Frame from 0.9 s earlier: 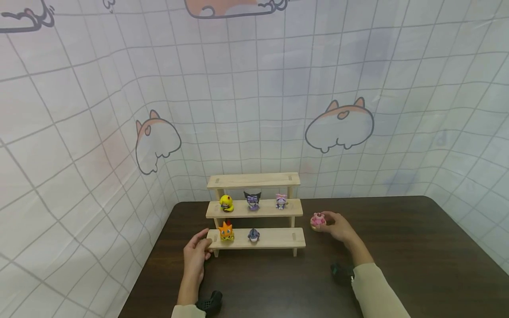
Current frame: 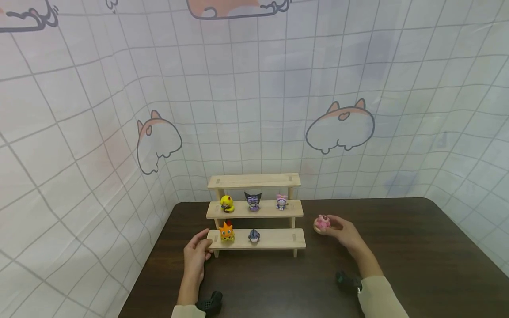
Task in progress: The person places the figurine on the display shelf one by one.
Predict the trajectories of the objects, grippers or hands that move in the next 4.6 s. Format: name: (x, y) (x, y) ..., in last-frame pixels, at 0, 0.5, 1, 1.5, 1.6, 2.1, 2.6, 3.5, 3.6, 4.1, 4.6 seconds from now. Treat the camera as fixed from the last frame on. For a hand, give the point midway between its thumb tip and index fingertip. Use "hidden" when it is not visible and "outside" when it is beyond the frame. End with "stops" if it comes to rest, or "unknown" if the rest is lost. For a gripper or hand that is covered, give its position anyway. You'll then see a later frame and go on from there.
pink bear figurine: (322, 223) (323, 227) (326, 226) (320, 221) (319, 220) (304, 222) (291, 231) (285, 235) stops
right hand: (319, 220) (320, 224) (322, 223) (317, 218) (316, 217) (302, 220) (289, 227) (283, 232) stops

